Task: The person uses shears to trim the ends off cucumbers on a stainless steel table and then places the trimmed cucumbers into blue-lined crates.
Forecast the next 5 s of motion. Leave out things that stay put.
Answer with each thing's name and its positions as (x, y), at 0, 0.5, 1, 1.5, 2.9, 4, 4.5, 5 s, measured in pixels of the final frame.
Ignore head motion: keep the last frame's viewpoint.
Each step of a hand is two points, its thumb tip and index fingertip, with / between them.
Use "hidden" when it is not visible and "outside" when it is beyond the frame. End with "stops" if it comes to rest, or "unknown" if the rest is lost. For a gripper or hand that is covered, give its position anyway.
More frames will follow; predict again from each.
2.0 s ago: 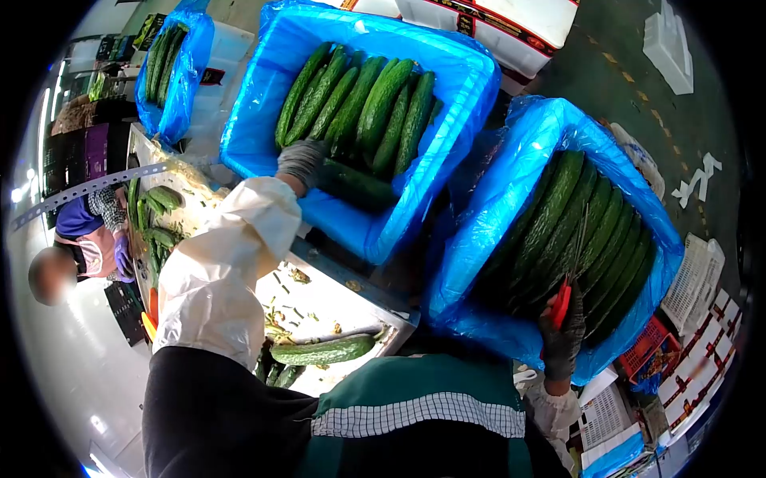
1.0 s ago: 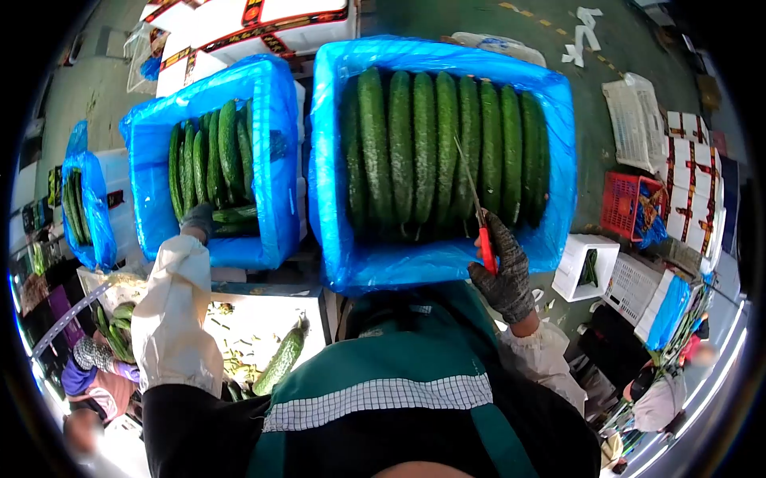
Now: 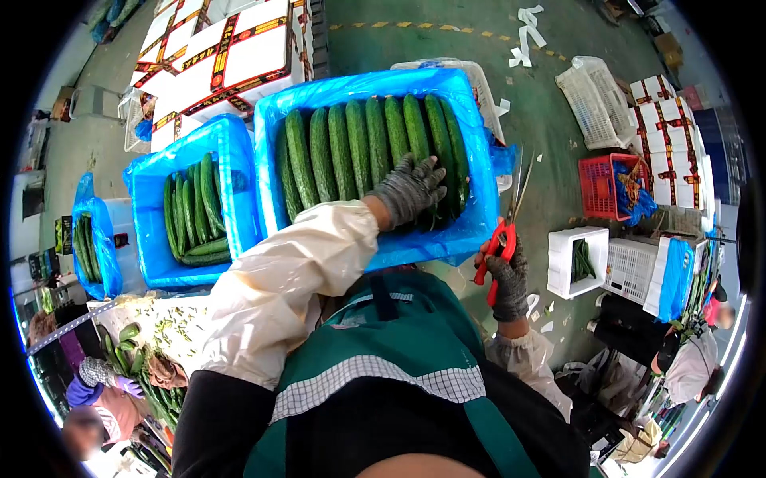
red-handled shears: (509, 227) (511, 244) (398, 276) (267, 304) (251, 324) (255, 297) (258, 299) (260, 292)
thick green cucumber: hidden hidden (348, 208) (153, 324) (225, 432) (227, 424) stops
left hand: (423, 199)/(443, 186) (453, 188)/(453, 173) (378, 202)/(372, 169) (167, 349)/(153, 338) (216, 406)/(206, 400) (233, 437)/(223, 439) (244, 460)/(249, 458) (252, 461)/(254, 459)
right hand: (489, 258)/(500, 223) (507, 254)/(511, 224) (490, 223)/(495, 177) (301, 338)/(268, 301) (276, 341)/(252, 319) (292, 323)/(264, 297) (296, 326)/(264, 296) (298, 320)/(267, 291)

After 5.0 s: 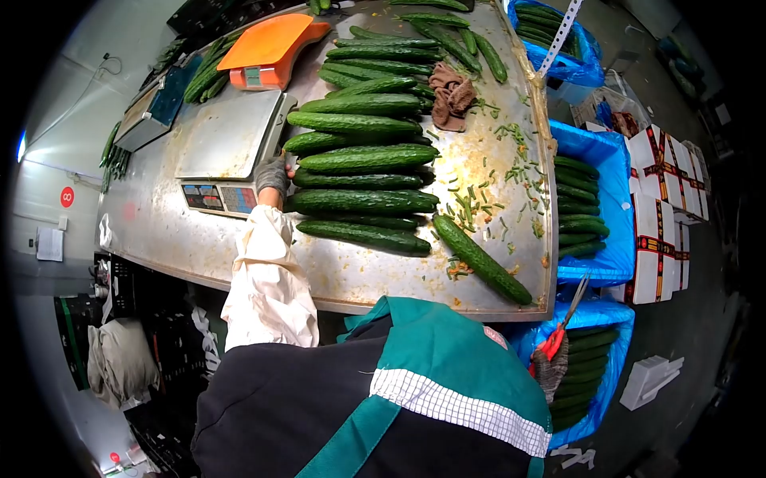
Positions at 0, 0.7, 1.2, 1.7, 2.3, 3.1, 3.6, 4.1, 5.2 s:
red-handled shears: (563, 327) (562, 327) (563, 337) (565, 348) (565, 333) (538, 315) (536, 312) (527, 307) (511, 258)
long green cucumber: (481, 259) (481, 259) (481, 259) (481, 259) (486, 267) (469, 255) (468, 256) (463, 261) (375, 180)
left hand: (286, 155)/(286, 157) (284, 148)/(282, 146) (381, 154)/(390, 145) (520, 286)/(533, 261) (498, 279)/(506, 268) (472, 287)/(472, 259) (472, 286)/(473, 258) (466, 285)/(461, 252) (379, 226)/(365, 185)
right hand: (533, 352)/(556, 328) (532, 351)/(556, 330) (533, 359)/(559, 338) (533, 370)/(560, 347) (535, 354)/(564, 334) (511, 350)/(529, 315) (511, 342)/(527, 311) (510, 337)/(524, 309) (507, 287)/(533, 259)

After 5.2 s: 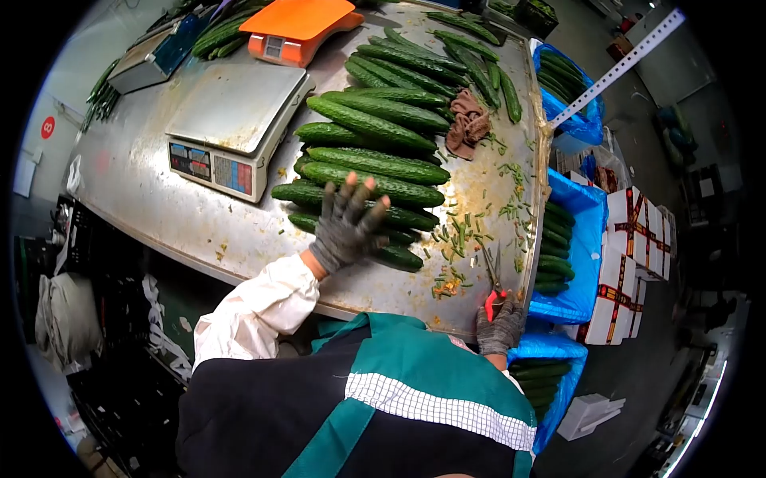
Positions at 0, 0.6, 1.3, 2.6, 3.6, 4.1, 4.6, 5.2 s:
left hand: (383, 235)/(385, 194) (370, 258)/(383, 214) (375, 230)/(389, 194) (386, 190)/(404, 143) (528, 372)/(548, 374) (506, 364)/(508, 359) (516, 360)/(508, 369) (534, 375)/(514, 388)
right hand: (483, 312)/(512, 290) (477, 310)/(511, 288) (477, 311)/(512, 290) (473, 302)/(502, 291) (491, 449)/(485, 441) (494, 425)/(471, 415) (495, 423)/(486, 408) (508, 428)/(498, 409)

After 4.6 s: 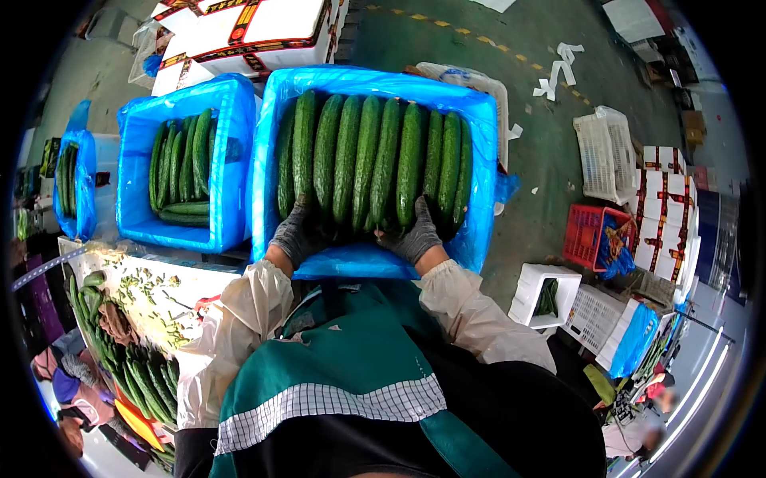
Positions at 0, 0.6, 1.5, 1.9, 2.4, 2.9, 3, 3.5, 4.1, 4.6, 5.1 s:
bunch of cucumbers: (359, 164) (359, 164) (357, 162) (355, 158) (359, 155) (360, 152) (361, 151) (376, 160) (357, 176) (175, 347) (220, 418)
left hand: (300, 202)/(319, 203) (304, 186)/(340, 200) (288, 162)/(323, 163) (294, 153)/(322, 155) (335, 153)/(349, 156) (348, 169)/(349, 162) (348, 162)/(350, 159) (359, 184)/(362, 172) (339, 244)/(328, 213) (199, 393)/(192, 368) (231, 430)/(225, 412)
right hand: (418, 196)/(394, 208) (417, 194)/(381, 214) (424, 165)/(407, 169) (410, 165)/(395, 171) (400, 163)/(387, 168) (413, 165)/(386, 164) (416, 166)/(386, 165) (410, 184)/(385, 184) (399, 226)/(378, 213) (185, 340)/(199, 339) (202, 429)/(210, 412)

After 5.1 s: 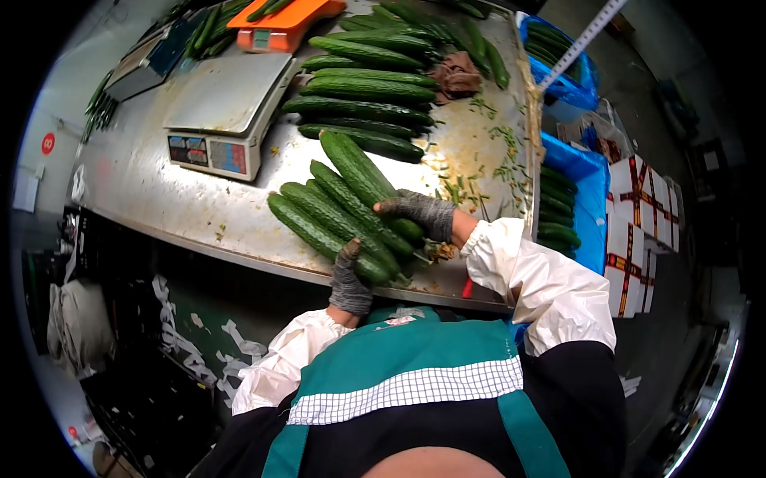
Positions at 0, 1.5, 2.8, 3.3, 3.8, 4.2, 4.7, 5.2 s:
red-handled shears: (474, 265) (474, 265) (492, 246) (497, 246) (484, 258) (482, 254) (494, 255) (492, 250)
bunch of cucumbers: (351, 213) (372, 201) (369, 221) stops
pair of thick cucumbers: hidden hidden (398, 180) (409, 161) (424, 158) (428, 163) (429, 162) (429, 174)
left hand: (353, 242)/(370, 233) (318, 219)/(319, 229) (384, 192)/(418, 159) (391, 176)/(412, 141) (404, 183)/(426, 132) (406, 183)/(436, 137) (408, 189)/(431, 138) (403, 199)/(435, 148)
right hand: (378, 206)/(377, 211) (439, 203)/(450, 180) (470, 278)/(495, 259) (484, 280)/(493, 268) (472, 292)/(488, 265) (471, 288)/(485, 262) (481, 285)/(494, 264) (481, 285)/(494, 260)

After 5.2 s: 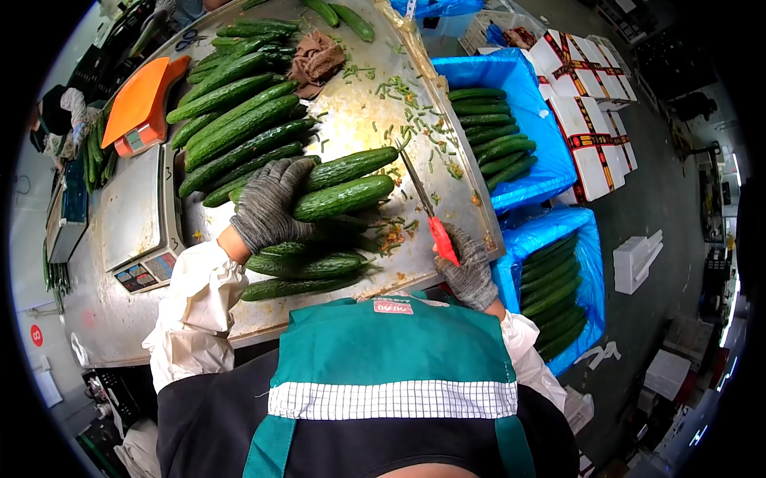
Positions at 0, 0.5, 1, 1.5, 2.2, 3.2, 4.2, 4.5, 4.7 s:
red-handled shears: (432, 217) (434, 213) (450, 224) (453, 226) (441, 237) (442, 250) (444, 246) (434, 245) (427, 245)
pair of thick cucumbers: (321, 188) (311, 190) (206, 86) (216, 97) stops
pair of slim cucumbers: hidden hidden (301, 211) (301, 211) (305, 214) (319, 207) (311, 210) (314, 182) (316, 184)
left hand: (311, 226)/(311, 160) (303, 224)/(302, 161) (206, 115)/(194, 70) (216, 120)/(209, 80) (307, 240)/(315, 201) (319, 231)/(322, 204) (318, 230)/(328, 198) (319, 205)/(327, 163) (320, 208)/(328, 163)
right hand: (438, 261)/(440, 227) (438, 254)/(439, 227) (446, 260)/(451, 238) (446, 266)/(454, 239) (440, 277)/(445, 244) (441, 287)/(449, 257) (442, 285)/(450, 255) (437, 287)/(441, 251) (431, 287)/(436, 250)

